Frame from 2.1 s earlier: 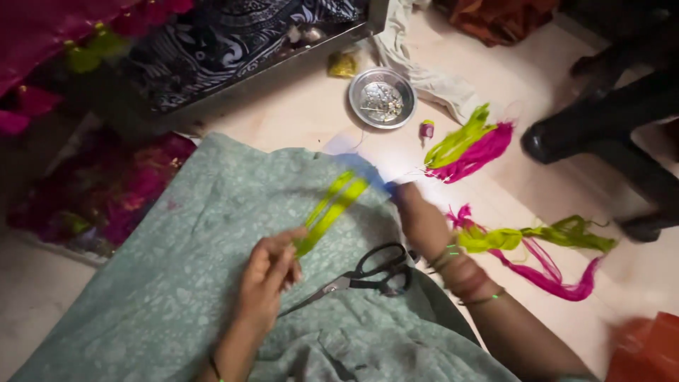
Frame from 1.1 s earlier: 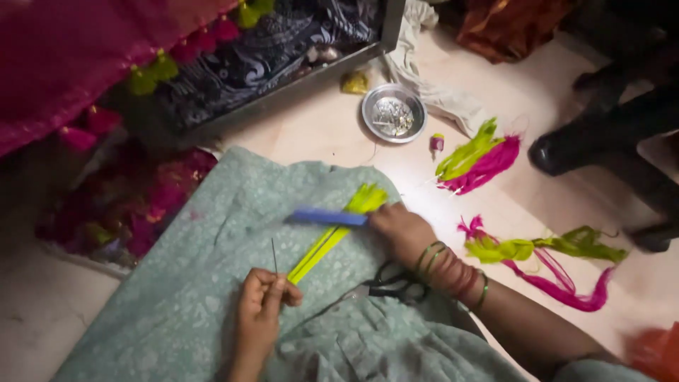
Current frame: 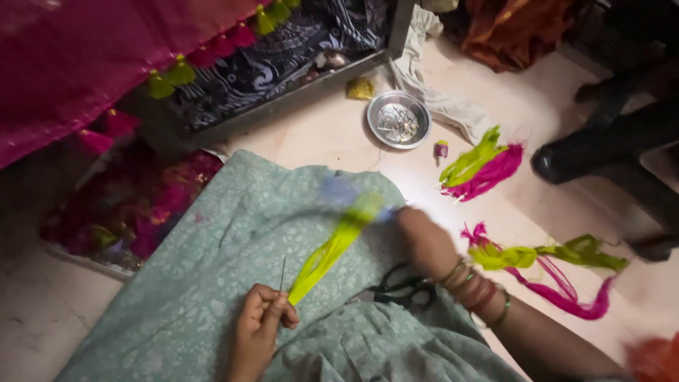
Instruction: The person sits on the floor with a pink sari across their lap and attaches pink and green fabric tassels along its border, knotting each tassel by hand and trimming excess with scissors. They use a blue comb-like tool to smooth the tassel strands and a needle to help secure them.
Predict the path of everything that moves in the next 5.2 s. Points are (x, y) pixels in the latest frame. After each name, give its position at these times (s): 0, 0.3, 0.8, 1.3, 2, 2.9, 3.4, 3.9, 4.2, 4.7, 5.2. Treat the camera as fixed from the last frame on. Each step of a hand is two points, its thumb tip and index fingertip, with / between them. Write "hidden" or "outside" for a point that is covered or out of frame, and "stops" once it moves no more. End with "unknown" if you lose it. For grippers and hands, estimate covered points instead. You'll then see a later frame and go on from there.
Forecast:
blue comb: (359, 199) (403, 180) (417, 176) hidden hidden hidden hidden hidden hidden hidden hidden
lime green tassel thread bundle: (333, 249) (337, 250) (302, 266) (317, 261) (304, 173) (266, 173) (255, 173) (252, 166) (254, 161) (247, 153) (229, 133)
sewing needle: (283, 274) (281, 277) (214, 276) hidden hidden hidden hidden hidden hidden hidden hidden
pink sari: (95, 58) (95, 58) (95, 58) (95, 58) (40, 44) (79, 48) (76, 46) (77, 46) (74, 45) (69, 45) (25, 57)
left hand: (282, 299)/(282, 304) (279, 302)/(278, 305) (227, 301)/(227, 301) (353, 264)/(326, 218) (215, 139)/(210, 134) (223, 148)/(225, 141) (218, 150)/(221, 150) (221, 152)/(215, 150) (219, 149)/(216, 144) (219, 151)/(223, 146) (213, 145)/(220, 142)
right hand: (411, 235)/(401, 216) (422, 211)/(422, 205) (439, 208)/(439, 200) (348, 249)/(335, 240) (278, 147)/(269, 136) (276, 139)/(263, 138) (255, 161)/(250, 162) (258, 154)/(251, 152) (262, 147)/(249, 147) (251, 149)/(237, 151) (245, 109)/(241, 86)

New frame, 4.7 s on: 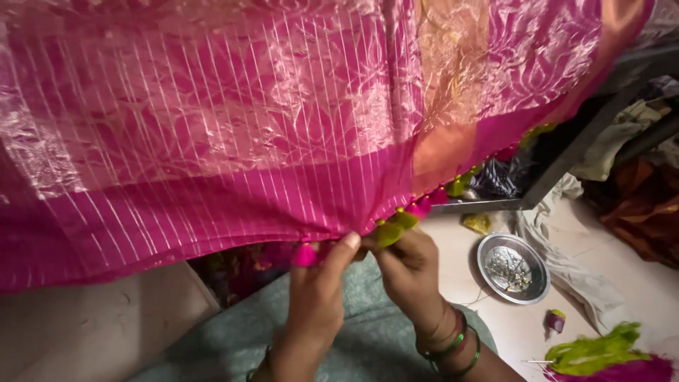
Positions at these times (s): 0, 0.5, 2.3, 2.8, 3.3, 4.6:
lime green tassel thread bundle: (368, 244) (370, 233) hidden (414, 290) (385, 272) (339, 259)
pink sari: (286, 127) (257, 125) (277, 136) (285, 134) (275, 138) (249, 127)
left hand: (351, 237)/(355, 234) (347, 228)/(351, 226) (347, 224)/(364, 236) (365, 236)/(358, 228) (360, 243)/(351, 228) (324, 225)/(351, 215)
right hand: (372, 242)/(361, 239) (390, 220)/(395, 204) unknown

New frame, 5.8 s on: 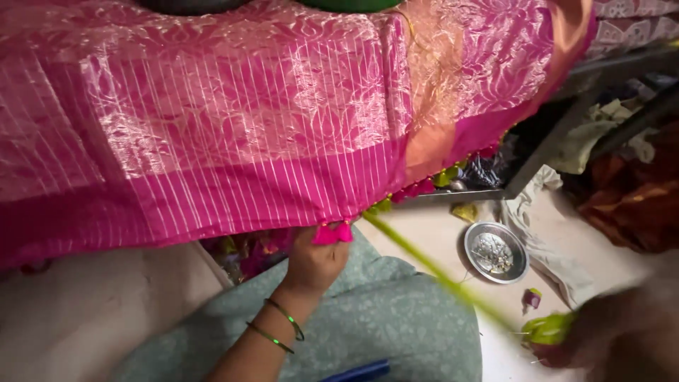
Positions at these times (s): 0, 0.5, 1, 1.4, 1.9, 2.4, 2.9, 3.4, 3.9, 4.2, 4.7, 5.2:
blue comb: (358, 371) (358, 371) (358, 371) (358, 371) outside (421, 258) (401, 205) (407, 228) (405, 262) (389, 329) (380, 331) (380, 331)
black-handled scissors: outside outside outside outside outside outside outside outside outside outside outside (490, 352)
lime green tassel thread bundle: hidden (343, 239) (346, 238) (343, 246) (327, 236) (334, 238) (327, 236) (328, 229) (332, 233) (344, 229) (335, 232) (286, 265)
pink sari: (278, 119) (255, 107) (261, 111) (253, 182) (250, 155) (256, 120) (247, 113) (244, 111) (252, 115) (280, 116) (277, 135) (252, 132)
left hand: (346, 222)/(348, 219) (339, 214)/(353, 217) (327, 211)/(329, 202) (339, 199)/(334, 202) (334, 196)/(340, 193) (335, 197)/(343, 199) (330, 198)/(334, 203) (327, 197)/(332, 197) (330, 193)/(336, 195) (346, 196)/(341, 197) (330, 195)/(336, 194) (344, 207)/(347, 197)

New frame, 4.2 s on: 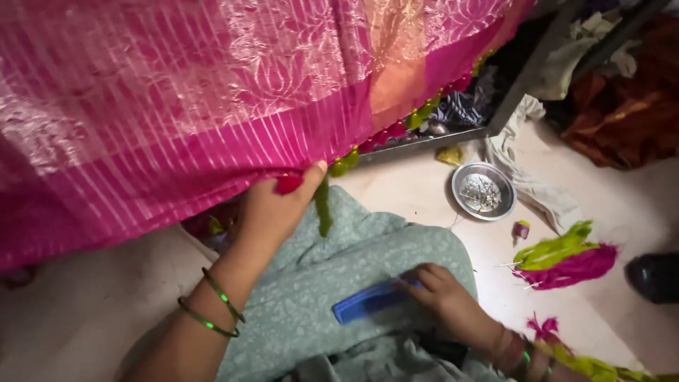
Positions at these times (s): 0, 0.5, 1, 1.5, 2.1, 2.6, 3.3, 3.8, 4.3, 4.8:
black-handled scissors: (440, 348) (454, 371) (484, 305) (452, 206) (435, 242) (356, 352) stops
lime green tassel thread bundle: (323, 204) (313, 208) (265, 246) (275, 246) (282, 217) (318, 187) (332, 207) (318, 190) (341, 212) (309, 212)
pink sari: (239, 90) (238, 111) (209, 110) (195, 98) (200, 99) (212, 81) (219, 77) (217, 79) (217, 81) (199, 86)
left hand: (320, 169)/(316, 171) (302, 169)/(310, 168) (317, 181)/(321, 170) (322, 176)/(317, 184) (301, 164)/(308, 173) (322, 189)/(333, 187) (328, 176)/(334, 182) (323, 194)/(314, 193) (326, 179)/(336, 188) (316, 184)/(320, 184)
right hand: (422, 319)/(394, 289) (472, 381)/(460, 356) (521, 333)/(503, 319) (501, 244)/(477, 207) (489, 274)/(465, 245) (361, 208)/(344, 199) (338, 190)/(325, 197) (322, 155)/(315, 170) (344, 197)/(337, 208) (393, 3)/outside

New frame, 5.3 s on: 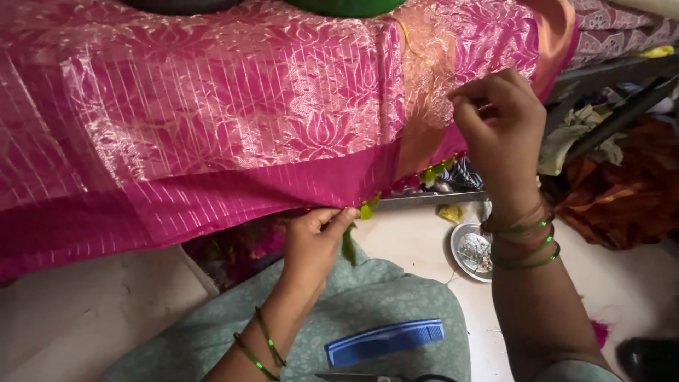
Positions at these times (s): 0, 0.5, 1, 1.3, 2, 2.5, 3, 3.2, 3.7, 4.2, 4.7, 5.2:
lime green tassel thread bundle: (349, 242) (347, 229) (354, 244) (346, 237) (351, 253) (335, 250) (338, 252) (339, 254) (341, 256) (337, 253) (322, 233) hidden
left hand: (353, 212)/(355, 213) (351, 211)/(357, 213) (353, 211)/(362, 216) (341, 206)/(349, 207) (350, 210)/(360, 218) (356, 218)/(362, 222) (344, 216)/(345, 218) (336, 215)/(337, 211) (349, 224)/(352, 226) (346, 222)/(352, 223) (340, 220)/(343, 217) (343, 218)/(335, 215)
right hand: (458, 100)/(453, 92) (431, 41)/(428, 20) (379, 254)/(373, 250) (556, 244)/(557, 243) (360, 268)/(361, 236) (376, 222)/(366, 215) (354, 214)/(336, 205) (328, 212)/(319, 199) (354, 224)/(352, 212) (360, 228)/(356, 211) (373, 244)/(354, 237) (332, 203)/(325, 196)

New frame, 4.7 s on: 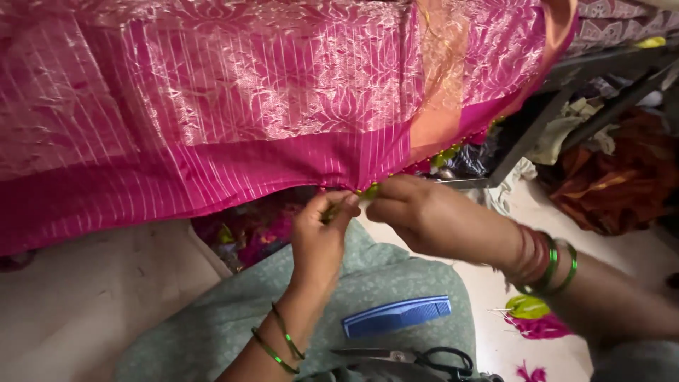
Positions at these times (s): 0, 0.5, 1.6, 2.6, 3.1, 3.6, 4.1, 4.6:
lime green tassel thread bundle: (333, 213) hidden (337, 203) (365, 210) (361, 208) (369, 210) (359, 205) (365, 207)
left hand: (351, 200)/(354, 197) (355, 198)/(346, 195) (351, 196)/(346, 196) (354, 189)/(350, 191) (353, 189)/(351, 192) (350, 179)/(341, 188) (355, 187)/(358, 164) (355, 190)/(358, 170)
right hand: (387, 222)/(369, 215) (345, 182)/(339, 174) (351, 191)/(351, 181) (375, 183)/(369, 188) (375, 184)/(372, 191) (372, 185)/(371, 190) stops

